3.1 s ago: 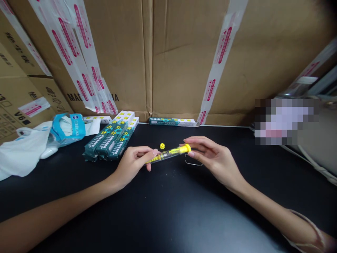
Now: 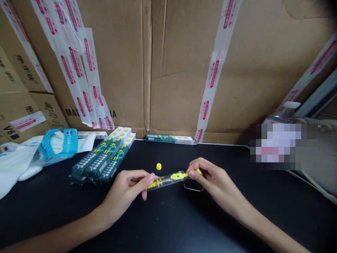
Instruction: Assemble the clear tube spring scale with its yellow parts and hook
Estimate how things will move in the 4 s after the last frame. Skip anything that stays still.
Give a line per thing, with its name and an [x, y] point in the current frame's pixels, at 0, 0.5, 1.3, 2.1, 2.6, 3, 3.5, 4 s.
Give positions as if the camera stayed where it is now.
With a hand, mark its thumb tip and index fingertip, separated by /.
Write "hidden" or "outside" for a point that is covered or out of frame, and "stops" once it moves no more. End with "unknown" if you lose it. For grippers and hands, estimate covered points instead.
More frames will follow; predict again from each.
left hand: [156, 175]/[160, 185] [156, 175]/[160, 184] [154, 172]/[157, 182] [153, 175]/[158, 184] [153, 174]/[158, 183] [153, 174]/[161, 182] [154, 176]/[161, 185] [156, 186]/[164, 178]
right hand: [187, 169]/[190, 177] [185, 172]/[186, 176] [191, 171]/[184, 161] [187, 176]/[181, 166] [187, 176]/[185, 170] [187, 175]/[183, 170] [186, 174]/[181, 172] [190, 169]/[183, 163]

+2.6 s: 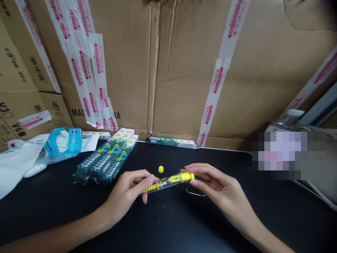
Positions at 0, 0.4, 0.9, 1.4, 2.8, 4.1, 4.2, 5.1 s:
left hand: [156, 176]/[160, 186] [156, 176]/[163, 184] [157, 178]/[164, 187] [160, 189]/[167, 180] [150, 173]/[158, 187] [151, 171]/[158, 185] [153, 170]/[159, 183] [157, 167]/[158, 184]
right hand: [191, 180]/[188, 173] [190, 179]/[187, 173] [190, 177]/[185, 175] [193, 172]/[186, 167] [190, 174]/[182, 167] [190, 172]/[182, 162] [191, 173]/[184, 163] [189, 177]/[189, 174]

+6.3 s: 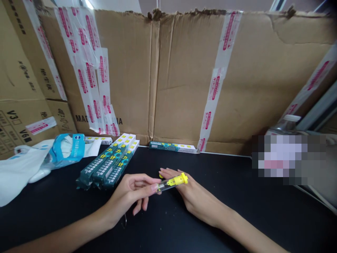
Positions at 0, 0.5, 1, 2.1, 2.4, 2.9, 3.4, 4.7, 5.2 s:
clear tube spring scale with yellow ends: [160, 187] [159, 187] [161, 189] [161, 192] [162, 191] [162, 198] [164, 202] [161, 198] [161, 199]
small yellow screw cap: [161, 176] [189, 178] [190, 181] [190, 186] [190, 184] [192, 195] [199, 201] [196, 196] [196, 195]
left hand: [160, 186]/[161, 186] [155, 179]/[162, 182] [161, 185]/[162, 186] [164, 188]/[164, 190] [163, 187]/[163, 188] [165, 191]/[166, 195] [164, 193]/[166, 199] [162, 191]/[160, 198] [163, 193]/[162, 201]
right hand: [178, 187]/[159, 176] [189, 178]/[184, 175] [189, 182]/[186, 177] [189, 181]/[192, 195] [192, 181]/[186, 187] [190, 186]/[198, 207] [199, 197]/[205, 215] [198, 195]/[192, 202] [194, 193]/[199, 212]

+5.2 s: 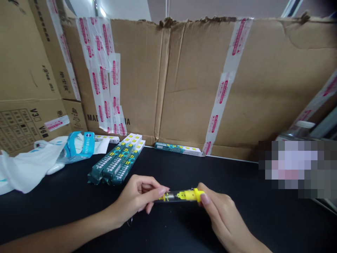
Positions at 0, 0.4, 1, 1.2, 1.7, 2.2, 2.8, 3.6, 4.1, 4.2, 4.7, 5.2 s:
clear tube spring scale with yellow ends: [167, 197] [170, 201] [167, 190] [170, 191] [177, 199] [184, 191] [183, 201] stops
small yellow screw cap: [202, 195] [203, 200] [195, 183] [198, 180] [201, 174] [207, 169] [204, 170] stops
left hand: [169, 191]/[168, 199] [169, 196]/[171, 200] [164, 184]/[168, 188] [165, 204]/[176, 186] [157, 234]/[183, 188] [170, 217]/[181, 196] [176, 252]/[185, 207] outside/[188, 212] outside/[187, 213] outside/[187, 213] outside/[186, 213] outside/[187, 213]
right hand: [200, 193]/[204, 212] [197, 188]/[203, 206] [195, 181]/[192, 185] [199, 175]/[196, 181] [202, 172]/[193, 168] [206, 169]/[198, 160] [204, 172]/[197, 162] [203, 173]/[194, 167] [205, 173]/[196, 163] [206, 172]/[195, 164] [205, 173]/[196, 161] [204, 175]/[195, 163]

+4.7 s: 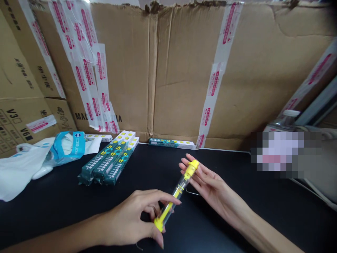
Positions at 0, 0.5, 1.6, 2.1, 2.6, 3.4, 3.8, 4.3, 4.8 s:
left hand: [172, 252]/[179, 208] [168, 251]/[180, 208] [166, 237]/[178, 208] [169, 243]/[178, 209] [167, 240]/[178, 208] [163, 228]/[178, 211] [165, 231]/[180, 219] [166, 232]/[179, 223] [168, 230]/[180, 230]
right hand: [197, 167]/[189, 155] [196, 169]/[188, 157] [197, 173]/[190, 158] [197, 169]/[192, 167] [194, 168]/[189, 166] [195, 170]/[190, 161] [196, 170]/[190, 156] [196, 170]/[190, 165] [197, 170]/[192, 164]

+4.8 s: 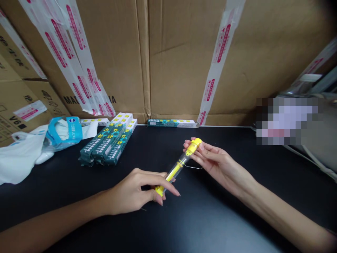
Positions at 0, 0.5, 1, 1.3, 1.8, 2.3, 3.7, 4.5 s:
clear tube spring scale with yellow ends: [177, 167] [177, 164] [178, 167] [177, 167] [178, 166] [177, 161] stops
left hand: [167, 199]/[178, 198] [159, 186]/[176, 200] [163, 191]/[176, 201] [163, 192]/[175, 202] [162, 191]/[174, 202] [159, 179]/[172, 187] [165, 175]/[170, 159] [164, 176]/[163, 192]
right hand: [196, 145]/[191, 140] [198, 143]/[192, 136] [197, 144]/[195, 144] [197, 143]/[193, 136] [198, 144]/[193, 140] [197, 144]/[191, 135] [199, 143]/[195, 132] [200, 140]/[195, 132]

